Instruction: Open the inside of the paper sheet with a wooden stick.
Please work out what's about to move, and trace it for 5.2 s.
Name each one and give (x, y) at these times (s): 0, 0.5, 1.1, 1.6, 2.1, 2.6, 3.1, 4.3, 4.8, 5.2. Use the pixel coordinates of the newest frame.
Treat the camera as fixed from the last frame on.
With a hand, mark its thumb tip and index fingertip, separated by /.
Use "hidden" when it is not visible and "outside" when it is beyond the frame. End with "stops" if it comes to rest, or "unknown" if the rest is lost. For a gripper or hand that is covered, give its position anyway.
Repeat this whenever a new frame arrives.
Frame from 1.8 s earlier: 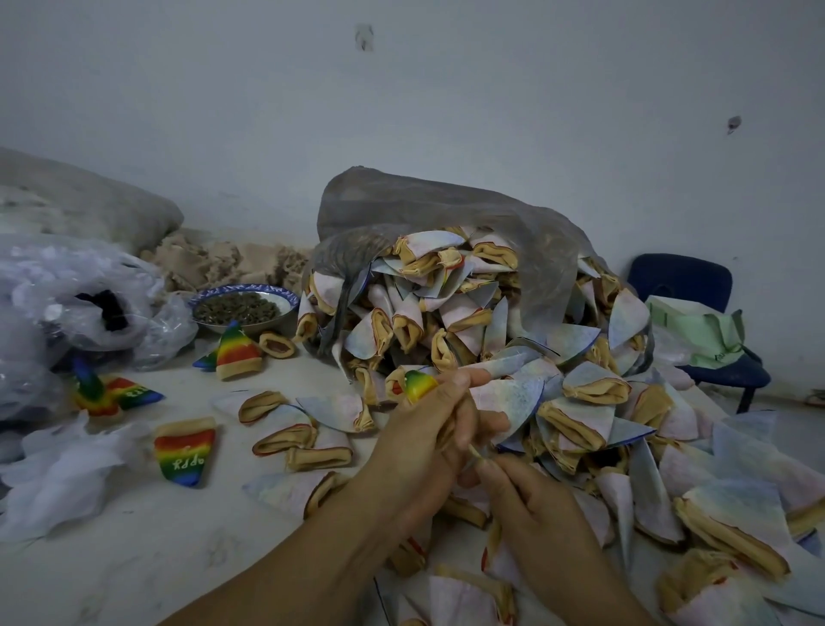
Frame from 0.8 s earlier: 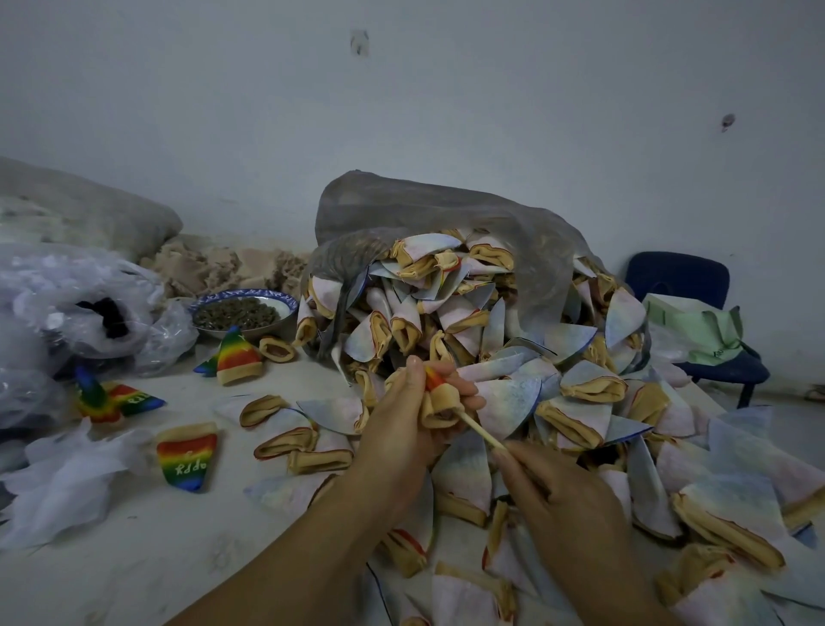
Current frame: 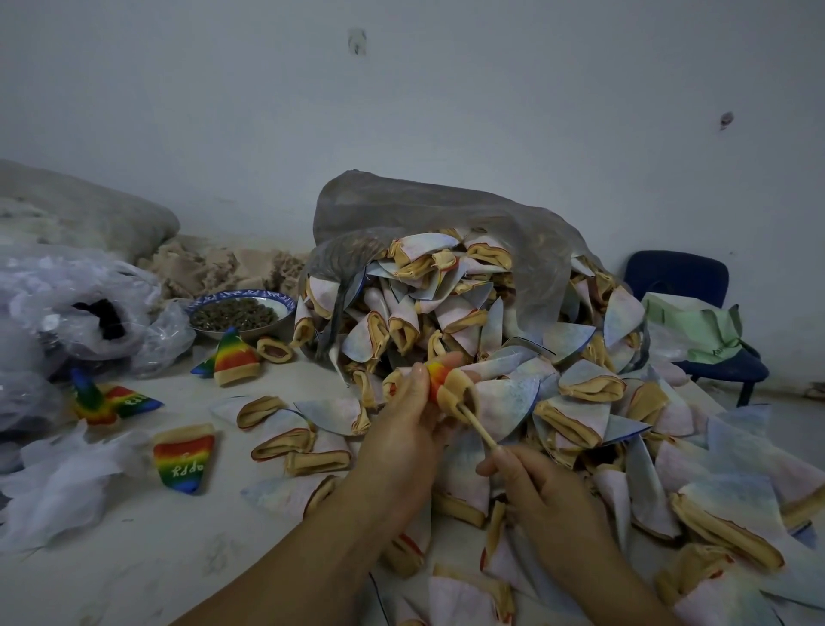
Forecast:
rainbow cone-shaped sheet with tan rim: (447, 386) (447, 393) (435, 407) (429, 395) (423, 394) (440, 401) (453, 394) (453, 381) (461, 376) (459, 393)
thin wooden stick: (482, 432) (481, 432) (480, 437) (483, 446) (471, 446) (479, 443) (476, 443) (492, 430) stops
left hand: (420, 368)/(463, 366) (432, 364)/(454, 359) (441, 375)/(468, 380) (454, 380)/(474, 410) (452, 381)/(472, 417) (415, 356)/(465, 389) (442, 366)/(493, 411) (470, 392)/(455, 409) (507, 421)/(496, 454) (443, 365)/(442, 345)
right hand: (503, 458)/(479, 476) (508, 463)/(483, 463) (504, 466)/(483, 469) (503, 466)/(481, 473) (485, 462)/(465, 482) (492, 455)/(479, 482) (493, 456)/(468, 494) (516, 455)/(499, 473) (503, 434)/(495, 463) (513, 450)/(493, 473)

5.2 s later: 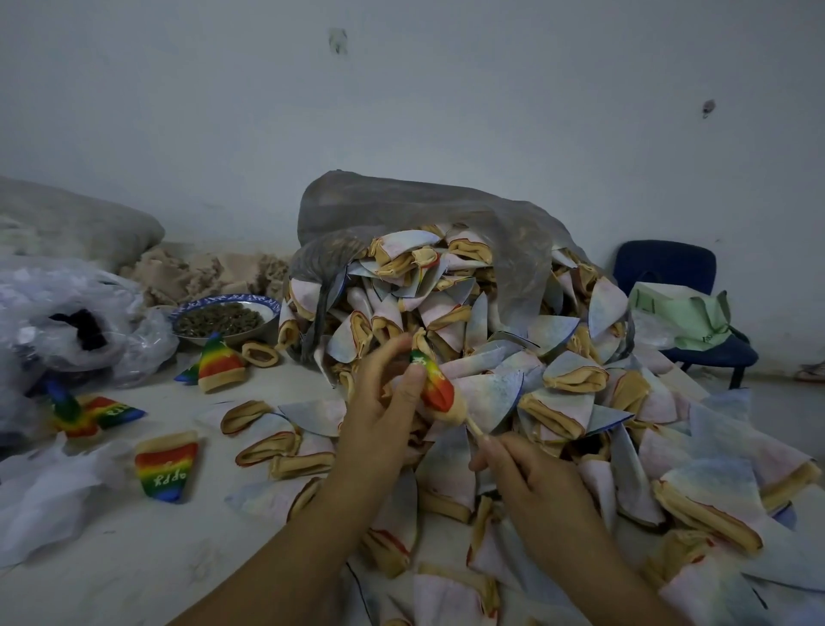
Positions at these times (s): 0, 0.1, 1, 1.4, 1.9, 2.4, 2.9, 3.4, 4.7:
rainbow cone-shaped sheet with tan rim: (438, 390) (437, 394) (423, 396) (423, 403) (420, 389) (441, 383) (448, 390) (449, 387) (440, 400)
thin wooden stick: (474, 430) (473, 433) (462, 440) (458, 440) (459, 436) (475, 427) (485, 432) (496, 419) (480, 437)
left hand: (421, 362)/(421, 343) (418, 364)/(434, 350) (397, 358)/(426, 347) (391, 366)/(432, 368) (391, 360)/(416, 348) (426, 371)/(436, 364) (431, 379)/(445, 385) (427, 378)/(441, 398) (441, 387)/(460, 381)
right hand: (493, 444)/(475, 469) (490, 449)/(472, 474) (485, 459)/(466, 474) (471, 453)/(463, 482) (482, 457)/(469, 486) (496, 446)/(479, 470) (500, 451)/(487, 464) (510, 431)/(495, 458) (493, 453)/(483, 473)

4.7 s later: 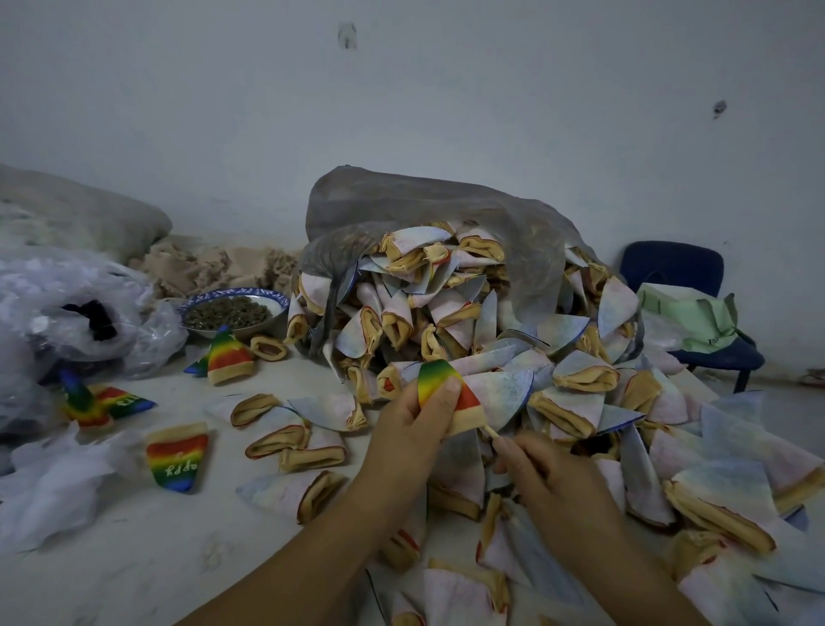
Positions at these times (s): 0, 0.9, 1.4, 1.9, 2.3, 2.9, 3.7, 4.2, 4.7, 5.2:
rainbow cone-shaped sheet with tan rim: (452, 396) (466, 387) (451, 383) (436, 415) (444, 413) (453, 403) (451, 395) (449, 397) (455, 389) (458, 389)
thin wooden stick: (492, 434) (496, 426) (483, 428) (482, 442) (478, 443) (494, 430) (488, 426) (497, 427) (485, 428) (499, 419)
left hand: (454, 383)/(472, 378) (458, 384)/(486, 395) (440, 366)/(476, 375) (423, 357)/(457, 392) (421, 356)/(462, 393) (448, 373)/(452, 364) (427, 359)/(474, 380) (429, 366)/(456, 377) (431, 371)/(452, 392) (439, 379)/(456, 393)
right hand: (505, 450)/(495, 469) (512, 439)/(497, 466) (498, 447)/(484, 469) (497, 460)/(489, 475) (490, 454)/(479, 476) (513, 444)/(499, 465) (509, 441)/(496, 473) (518, 448)/(507, 460) (496, 438)/(482, 469) (506, 432)/(499, 452)

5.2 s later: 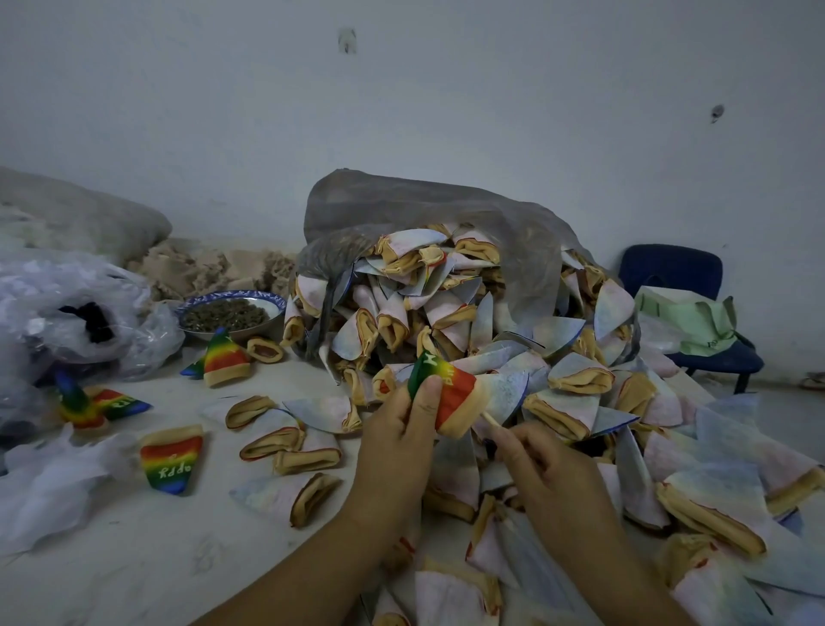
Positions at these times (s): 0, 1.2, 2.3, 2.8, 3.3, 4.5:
rainbow cone-shaped sheet with tan rim: (451, 391) (451, 389) (446, 387) (461, 389) (448, 392) (403, 365)
thin wooden stick: (492, 421) (494, 417) (483, 434) (486, 432) (493, 426) (485, 405)
left hand: (432, 380)/(450, 395) (441, 370)/(470, 366) (452, 387)/(461, 366) (450, 384)/(475, 373) (451, 381)/(462, 364) (398, 351)/(415, 353)
right hand: (499, 434)/(493, 454) (501, 428)/(495, 455) (493, 441)/(486, 471) (503, 442)/(497, 484) (507, 442)/(502, 472) (516, 436)/(521, 460)

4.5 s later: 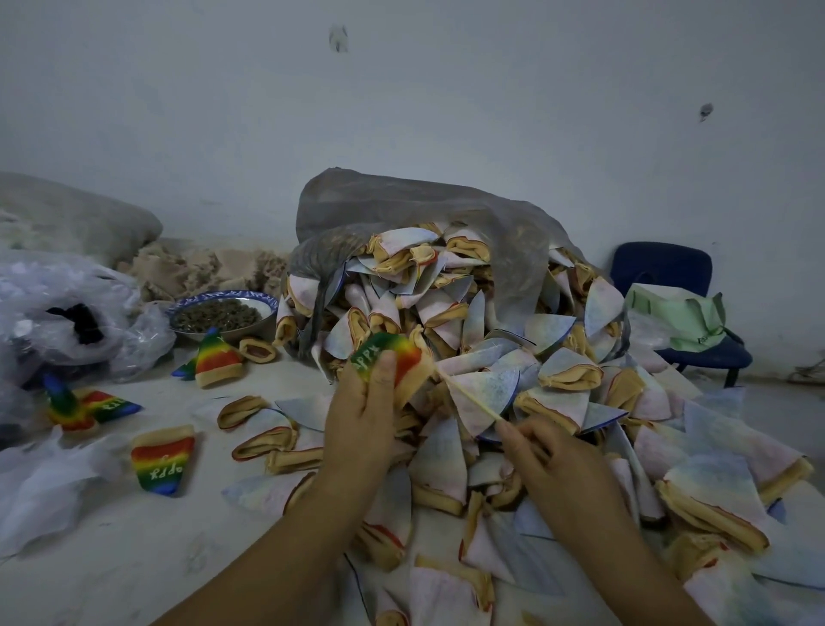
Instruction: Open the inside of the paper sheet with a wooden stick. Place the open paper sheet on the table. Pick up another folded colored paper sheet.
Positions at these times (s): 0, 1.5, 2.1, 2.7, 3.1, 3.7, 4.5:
rainbow cone-shaped sheet with tan rim: (394, 363) (498, 395) (493, 415) (490, 422) (489, 435) (488, 439) (469, 426)
thin wooden stick: (476, 401) (533, 369) (507, 379) (505, 382) (543, 371) (538, 405) (484, 395)
left hand: (389, 349)/(406, 351) (478, 423)/(485, 395) (469, 420)/(465, 429) (463, 421)/(469, 428) (457, 404)/(470, 423) (486, 420)/(495, 389) (463, 392)/(483, 398)
right hand: (506, 432)/(512, 455) (503, 411)/(506, 435) (492, 432)/(503, 446) (487, 432)/(495, 450) (510, 415)/(500, 406) (508, 415)/(476, 418) (475, 438)/(472, 410)

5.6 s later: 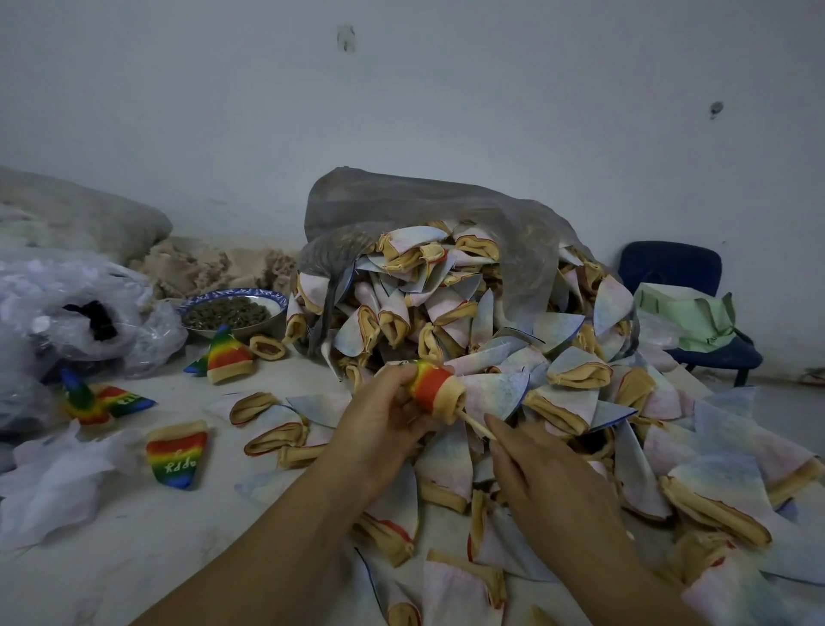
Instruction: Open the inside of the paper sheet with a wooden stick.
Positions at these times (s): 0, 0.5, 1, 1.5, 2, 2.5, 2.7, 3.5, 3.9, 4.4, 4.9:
rainbow cone-shaped sheet with tan rim: (434, 390) (419, 408) (419, 411) (424, 415) (415, 414) (432, 423) (432, 426) (438, 420) (439, 440) (450, 397) (453, 414)
thin wooden stick: (480, 427) (466, 435) (460, 438) (461, 439) (457, 440) (465, 449) (464, 450) (479, 448) (492, 444) (507, 439) hidden
left hand: (418, 367)/(438, 364) (414, 355)/(420, 380) (421, 358)/(431, 389) (422, 361)/(437, 401) (420, 365)/(421, 407) (430, 375)/(466, 427) (439, 378)/(460, 420) (428, 365)/(482, 399) (450, 375)/(462, 443) (430, 360)/(453, 353) (438, 371)/(471, 376)
right hand: (490, 436)/(476, 392) (487, 484)/(474, 443) (471, 448)/(457, 448) (468, 448)/(452, 441) (473, 457)/(463, 463) (469, 451)/(447, 437) (467, 455)/(448, 444) (480, 452)/(455, 444) (481, 461)/(452, 439) (497, 444)/(479, 428) (489, 445)/(469, 431)

